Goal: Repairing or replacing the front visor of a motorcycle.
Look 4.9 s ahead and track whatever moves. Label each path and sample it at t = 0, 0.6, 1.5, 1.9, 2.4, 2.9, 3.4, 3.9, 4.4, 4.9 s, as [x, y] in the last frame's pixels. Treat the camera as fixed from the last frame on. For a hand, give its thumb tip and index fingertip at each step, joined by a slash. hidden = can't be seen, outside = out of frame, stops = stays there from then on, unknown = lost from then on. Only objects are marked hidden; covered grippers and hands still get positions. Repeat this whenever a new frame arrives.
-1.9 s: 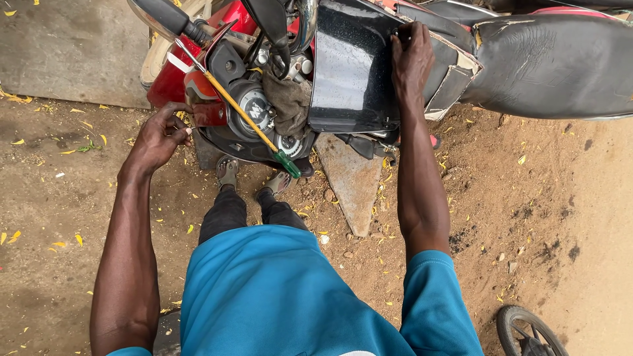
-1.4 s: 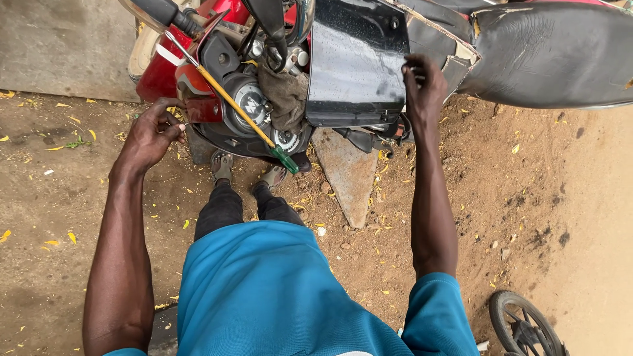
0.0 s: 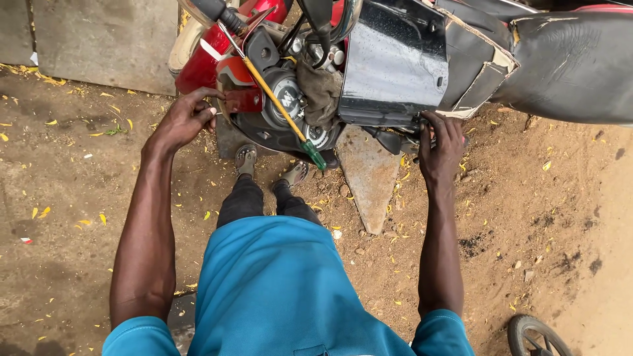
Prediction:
right hand: [423, 125]/[425, 115] [424, 126]/[427, 117] [438, 108]/[439, 98] [368, 118]/[364, 110] [232, 135]/[225, 120] [216, 125]/[219, 114] [220, 157]/[227, 153] [286, 114]/[292, 104] [290, 120]/[294, 111] [389, 139]/[395, 135]

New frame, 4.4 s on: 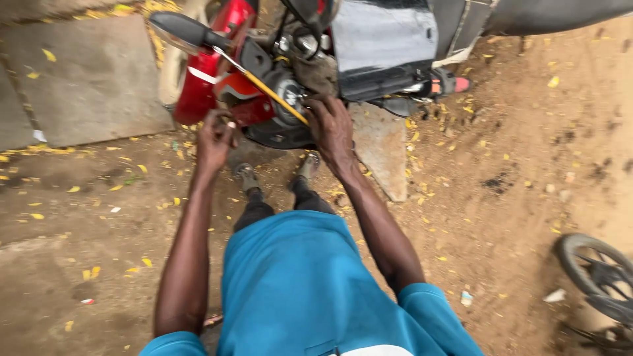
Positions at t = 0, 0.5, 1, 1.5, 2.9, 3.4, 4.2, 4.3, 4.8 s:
right hand: [304, 112]/[306, 102] [399, 101]/[403, 94] [436, 32]/[430, 28] [414, 91]/[416, 67] [412, 77]/[410, 70] [413, 80]/[413, 70] [417, 84]/[414, 73] [419, 85]/[415, 73] [419, 86]/[409, 74]

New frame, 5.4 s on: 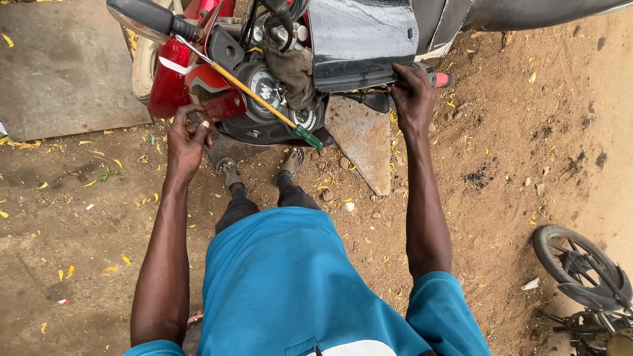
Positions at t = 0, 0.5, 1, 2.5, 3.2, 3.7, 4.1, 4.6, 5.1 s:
small metal screw: hidden hidden hidden hidden hidden [406, 90] [410, 88] [390, 38] [371, 30]
left hand: [207, 124]/[204, 108] [207, 124]/[203, 108] [208, 125]/[203, 108] [208, 120]/[205, 106] [200, 118]/[201, 110] stops
right hand: [389, 89]/[393, 67] [389, 87]/[391, 69] [393, 83]/[395, 66] [397, 86]/[400, 66] [398, 84]/[400, 69] [401, 92]/[410, 78] [413, 92]/[420, 77] [395, 31]/[391, 25] [373, 33]/[367, 26]

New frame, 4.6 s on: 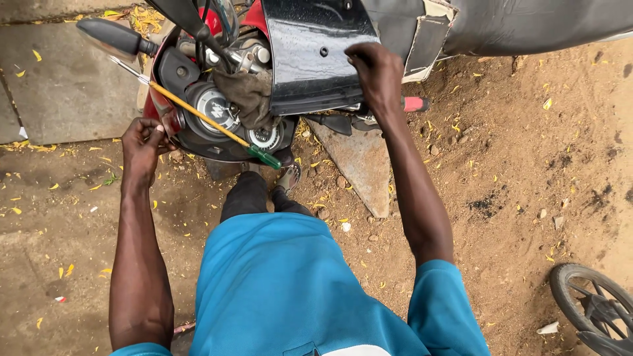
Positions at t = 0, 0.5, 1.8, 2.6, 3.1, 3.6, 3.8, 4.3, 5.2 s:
small metal screw: [350, 60] [338, 52] hidden [374, 102] [359, 122] hidden hidden hidden hidden
right hand: [354, 53]/[350, 48] [340, 54]/[333, 47] [338, 52]/[340, 53] [371, 110]/[373, 93] [360, 126]/[363, 120] [355, 118]/[359, 111] [352, 116]/[357, 111] stops

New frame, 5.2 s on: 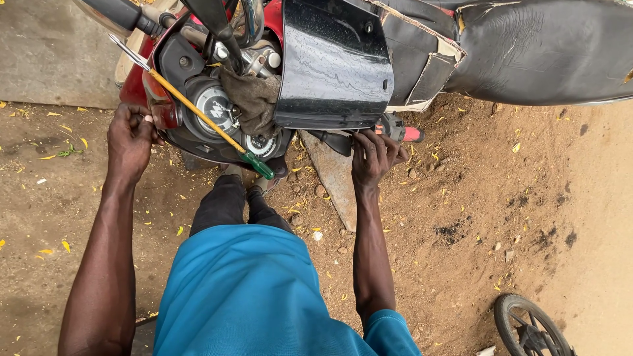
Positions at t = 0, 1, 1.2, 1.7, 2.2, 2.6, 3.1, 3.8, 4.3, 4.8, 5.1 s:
dark tinted motorcycle visor: [334, 66] [334, 66] [334, 66] [336, 72] [335, 74] [334, 76] [332, 77] [334, 79] [334, 81] [332, 80] [323, 79]
left hand: [148, 119]/[149, 114] [148, 121]/[151, 116] [149, 121]/[151, 117] [154, 125]/[155, 121] [153, 125]/[154, 121] [152, 126]/[153, 122] [152, 126]/[151, 122] [149, 127]/[149, 122] [150, 126]/[149, 122] [148, 130]/[147, 127] [153, 124]/[153, 123]
right hand: [354, 136]/[357, 134] [357, 134]/[359, 133] [359, 134]/[359, 133] [361, 143]/[360, 142] [360, 143]/[359, 142] [360, 143]/[357, 143] [358, 146]/[355, 144] [360, 148]/[357, 144] [362, 148]/[357, 144] [356, 147]/[354, 145] [342, 147]/[340, 147]

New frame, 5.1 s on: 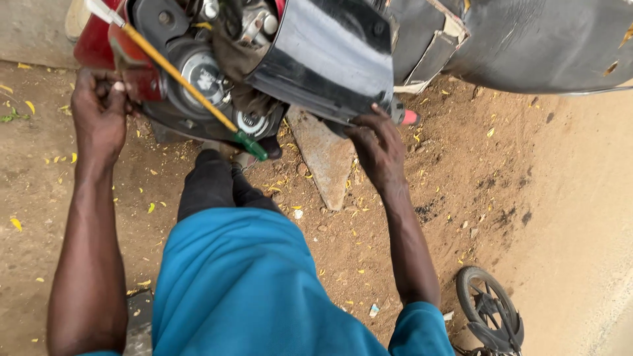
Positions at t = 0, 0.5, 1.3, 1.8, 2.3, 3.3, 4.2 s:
dark tinted motorcycle visor: [329, 52] [333, 51] [341, 32] [362, 65] [339, 50] [316, 79] [315, 77]
left hand: [119, 88]/[120, 86] [119, 73]/[117, 66] [117, 69]/[117, 61] [113, 60]/[114, 56] [117, 68]/[117, 52] [114, 67]/[117, 57] [118, 71]/[117, 60]
right hand: [346, 131]/[346, 131] [349, 124]/[355, 122] [359, 109]/[360, 97] [379, 142]/[383, 136] [375, 129]/[376, 123] [374, 111]/[376, 97] [370, 110]/[372, 97]

